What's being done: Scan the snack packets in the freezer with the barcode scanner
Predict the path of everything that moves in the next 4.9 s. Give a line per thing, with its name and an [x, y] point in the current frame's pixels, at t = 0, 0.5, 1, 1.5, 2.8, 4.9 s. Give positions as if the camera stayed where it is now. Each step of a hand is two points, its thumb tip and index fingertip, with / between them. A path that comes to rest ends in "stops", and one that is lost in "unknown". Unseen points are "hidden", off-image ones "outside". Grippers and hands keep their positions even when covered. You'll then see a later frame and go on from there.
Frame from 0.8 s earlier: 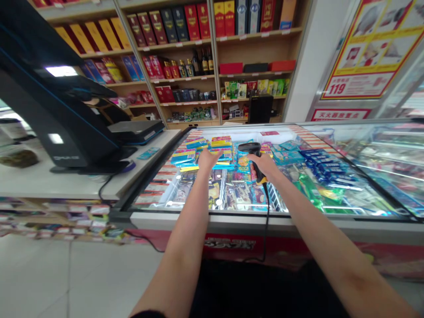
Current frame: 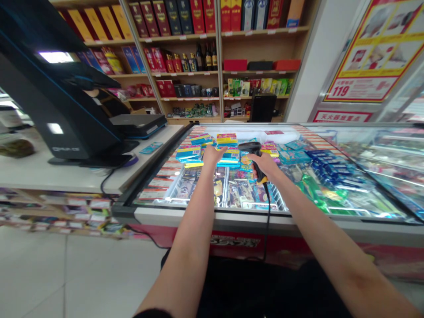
black and yellow barcode scanner: [254, 155] [256, 154] [255, 153] [256, 153] [298, 149] [254, 150]
blue snack packet with yellow stripe: [229, 155] [225, 150] [226, 146] [226, 145] [272, 147] [272, 148]
yellow and pink snack packet: hidden hidden hidden hidden [224, 154] [225, 144]
left hand: [224, 149]/[216, 150] [215, 143]/[213, 142] [216, 141]/[214, 139] [216, 141]/[215, 140] [261, 142]/[258, 137] [217, 137]/[215, 138]
right hand: [247, 157]/[252, 160] [248, 156]/[254, 161] [247, 157]/[254, 163] [249, 157]/[255, 163] [289, 148]/[294, 152] [247, 154]/[254, 160]

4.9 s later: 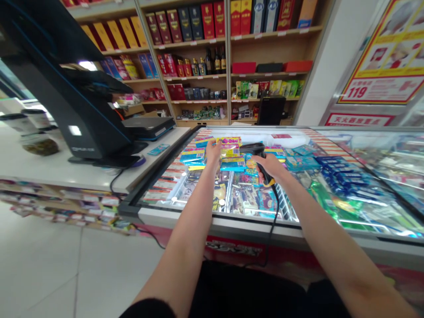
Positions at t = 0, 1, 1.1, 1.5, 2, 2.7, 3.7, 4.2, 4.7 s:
black and yellow barcode scanner: [258, 155] [260, 158] [260, 157] [261, 156] [269, 156] [309, 149] [278, 155] [260, 158] [259, 160]
yellow and pink snack packet: [229, 148] [230, 148] [229, 148] [229, 148] [236, 148] hidden [277, 154] stops
blue snack packet with yellow stripe: [232, 163] [232, 163] [232, 163] [232, 163] [232, 163] [232, 163] [232, 163] [234, 161] [232, 151]
left hand: [221, 141]/[219, 142] [221, 143]/[218, 143] [221, 143]/[218, 143] [220, 142]/[217, 142] [230, 141]/[226, 143] unknown
right hand: [250, 159]/[257, 166] [253, 159]/[260, 166] [254, 159]/[260, 165] [253, 159]/[261, 166] [261, 158]/[268, 163] [300, 147]/[304, 152] [270, 155]/[276, 161] [254, 160]/[259, 167] [252, 162]/[258, 168]

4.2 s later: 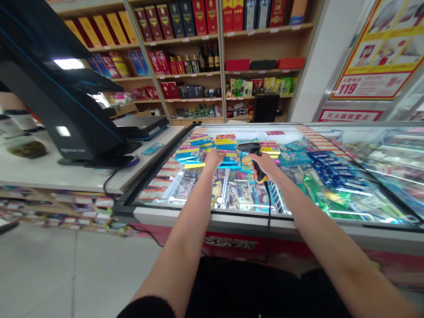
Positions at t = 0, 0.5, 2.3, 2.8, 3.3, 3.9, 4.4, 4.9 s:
black and yellow barcode scanner: [254, 155] [253, 156] [296, 148] [299, 149] [294, 151] [254, 153] stops
blue snack packet with yellow stripe: [229, 158] [226, 149] hidden [270, 144] stops
left hand: [225, 155]/[220, 156] [219, 142]/[217, 141] unknown
right hand: [248, 157]/[253, 163] [246, 158]/[252, 164] [288, 148]/[292, 153] [291, 147]/[296, 152] [285, 149]/[290, 155] [247, 155]/[253, 162] stops

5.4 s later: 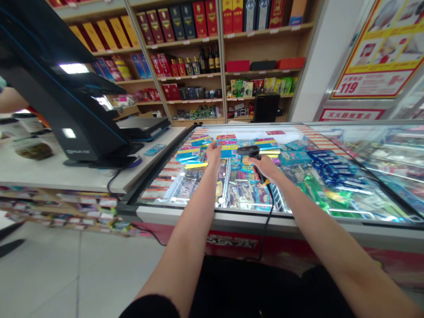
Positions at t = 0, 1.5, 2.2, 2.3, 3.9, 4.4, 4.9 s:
black and yellow barcode scanner: [253, 157] [298, 146] [294, 147] [293, 148] [272, 149] [257, 152] [261, 151]
blue snack packet with yellow stripe: [227, 147] [271, 141] stops
left hand: [221, 145]/[219, 142] [258, 139]/[256, 132] [246, 131]/[245, 126] [237, 125]/[236, 122] unknown
right hand: [247, 160]/[254, 169] [288, 144]/[295, 149] [284, 147]/[291, 152] [283, 148]/[290, 152] [265, 149]/[270, 155] [255, 150]/[257, 159] [258, 149]/[261, 159]

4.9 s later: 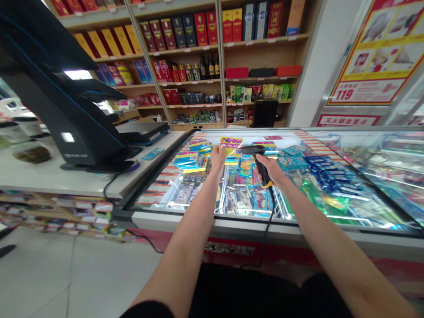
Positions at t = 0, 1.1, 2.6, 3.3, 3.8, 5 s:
black and yellow barcode scanner: [258, 157] [268, 155] [290, 150] [252, 156] stops
yellow and pink snack packet: [231, 146] [239, 151] [275, 170] stops
left hand: [224, 146]/[225, 149] [231, 150]/[230, 151] [257, 159]/[250, 165] [224, 153]/[219, 160] unknown
right hand: [255, 155]/[258, 165] [265, 153]/[265, 159] [289, 146]/[288, 154] [248, 151]/[251, 159] [247, 155]/[250, 163] [248, 154]/[250, 163]

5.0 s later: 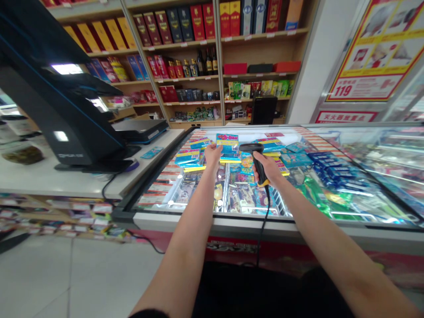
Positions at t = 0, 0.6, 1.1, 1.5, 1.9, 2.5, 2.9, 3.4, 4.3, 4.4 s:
black and yellow barcode scanner: [256, 155] [257, 155] [259, 156] [260, 155] [265, 157] [307, 155] [310, 161] [289, 158] [255, 157] [256, 157]
blue snack packet with yellow stripe: [228, 146] [230, 147] [232, 147] [232, 148] [235, 150] [277, 167] [281, 167] stops
blue snack packet with yellow stripe: hidden hidden hidden hidden hidden [238, 155] [238, 155] [238, 155] [231, 157] [229, 155]
left hand: [223, 147]/[220, 145] [225, 147]/[222, 146] [225, 147]/[221, 146] [226, 148]/[222, 146] [229, 149]/[224, 149] [269, 165]/[261, 152] [269, 166]/[261, 158] [238, 152]/[234, 148] [224, 156]/[221, 157] [223, 155]/[221, 155]
right hand: [252, 151]/[254, 160] [253, 151]/[254, 161] [255, 151]/[256, 161] [255, 151]/[256, 161] [261, 152]/[263, 164] [306, 148]/[303, 159] [308, 155]/[305, 164] [285, 152]/[286, 163] [251, 153]/[253, 162] [252, 152]/[254, 162]

